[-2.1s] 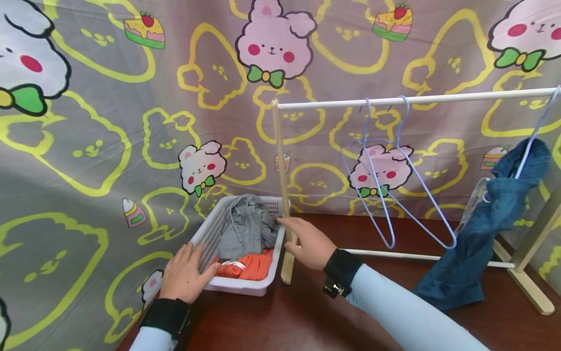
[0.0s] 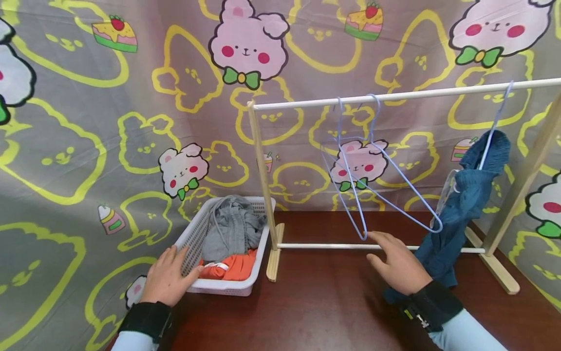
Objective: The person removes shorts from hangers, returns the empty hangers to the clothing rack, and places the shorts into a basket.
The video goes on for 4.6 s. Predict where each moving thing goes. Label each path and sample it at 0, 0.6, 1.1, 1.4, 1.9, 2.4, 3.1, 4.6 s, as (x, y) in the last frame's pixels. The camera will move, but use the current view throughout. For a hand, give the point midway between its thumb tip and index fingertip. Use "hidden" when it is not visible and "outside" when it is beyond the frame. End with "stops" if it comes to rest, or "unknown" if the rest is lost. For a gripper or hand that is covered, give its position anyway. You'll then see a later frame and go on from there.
left hand: (193, 258) (195, 250) (221, 227) (241, 207) (259, 181) (267, 170) stops
right hand: (367, 245) (370, 245) (368, 247) (369, 248) (368, 247) (371, 245) (370, 248) (399, 262)

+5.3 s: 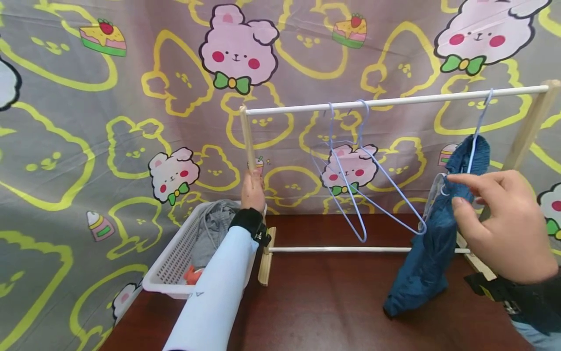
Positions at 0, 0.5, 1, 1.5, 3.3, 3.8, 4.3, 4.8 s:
dark blue drawstring shorts: (440, 229) (440, 229) (439, 233) (445, 229) (449, 231) (438, 244) (431, 261) (418, 272)
light blue wire hanger: (473, 151) (473, 151) (474, 153) (472, 153) (459, 153) (435, 174) (397, 202) (377, 213)
right hand: (459, 188) (440, 194) (475, 188) (497, 188) (488, 194) (490, 219) (466, 233) (448, 240)

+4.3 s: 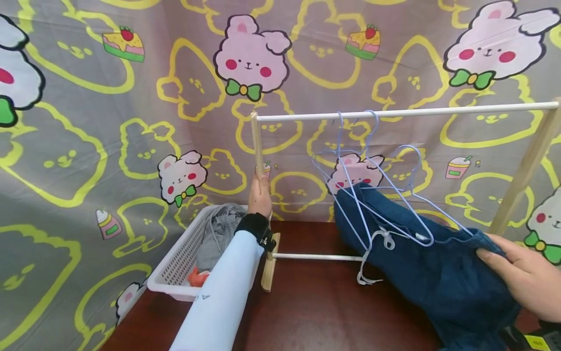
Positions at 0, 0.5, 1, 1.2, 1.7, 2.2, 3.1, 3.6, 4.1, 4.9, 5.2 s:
dark blue drawstring shorts: (440, 268) (426, 278) (405, 282) (394, 284) (381, 284) (369, 284) (371, 284) (367, 286) (363, 293) (357, 303) (356, 302)
light blue wire hanger: (405, 210) (385, 220) (363, 231) (354, 233) (340, 236) (333, 239) (338, 239) (343, 241) (343, 243) (336, 247) (334, 246)
left hand: (266, 176) (266, 178) (265, 179) (265, 178) (263, 179) (263, 184) (274, 226) (280, 241) (284, 250) (296, 249) (299, 249)
right hand: (474, 243) (455, 250) (433, 257) (423, 259) (408, 261) (399, 258) (404, 260) (412, 264) (411, 265) (405, 268) (403, 267)

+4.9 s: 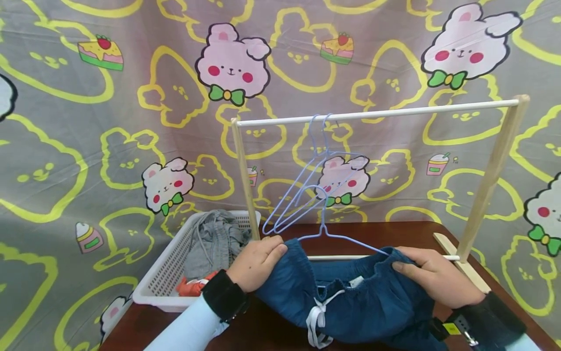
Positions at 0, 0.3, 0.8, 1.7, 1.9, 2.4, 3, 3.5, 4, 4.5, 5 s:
dark blue drawstring shorts: (346, 302) (345, 301) (344, 300) (340, 288) (339, 286) (338, 281) (329, 291) (323, 299) (320, 306) stops
light blue wire hanger: (323, 248) (321, 247) (319, 246) (310, 236) (308, 235) (301, 226) (304, 227) (310, 237) (319, 243) (321, 244) (327, 242)
left hand: (284, 252) (287, 251) (285, 249) (273, 240) (270, 238) (261, 234) (263, 234) (273, 240) (281, 241) (289, 238) (291, 239)
right hand: (392, 265) (390, 263) (382, 248) (409, 250) (413, 251) (416, 257) (396, 271) (378, 280) (384, 274) (398, 257) (412, 253)

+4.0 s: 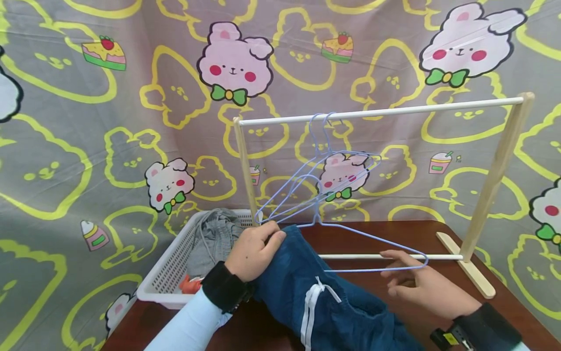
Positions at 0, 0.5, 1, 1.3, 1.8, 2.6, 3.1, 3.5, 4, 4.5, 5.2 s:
light blue wire hanger: (319, 241) (322, 242) (328, 240) (337, 237) (356, 231) (374, 219) (392, 201) (411, 177) (422, 160) (408, 171) (397, 172)
left hand: (281, 239) (290, 235) (291, 236) (290, 237) (285, 233) (286, 243) (279, 240) (274, 240) (270, 240) (265, 241) (244, 244)
right hand: (385, 272) (398, 255) (412, 251) (424, 248) (448, 238) (466, 231) (492, 224) (504, 212) (497, 199) (464, 203) (420, 226)

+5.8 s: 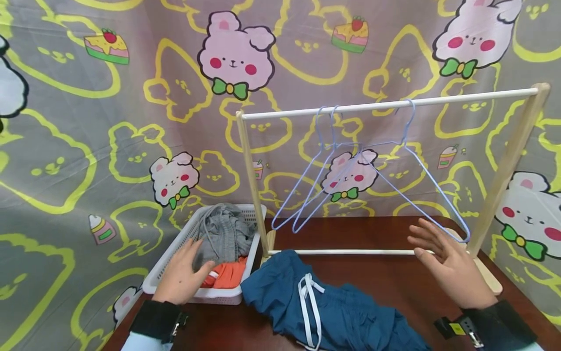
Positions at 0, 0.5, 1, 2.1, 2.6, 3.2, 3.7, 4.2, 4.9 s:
dark blue drawstring shorts: (324, 307) (324, 307) (324, 307) (324, 307) (301, 311) (302, 311) (291, 310) (274, 302) (230, 282)
left hand: (206, 251) (182, 264) (176, 268) stops
right hand: (415, 233) (407, 239) (391, 245) (308, 288) (307, 310) (302, 305) (298, 299) (283, 272) (247, 254)

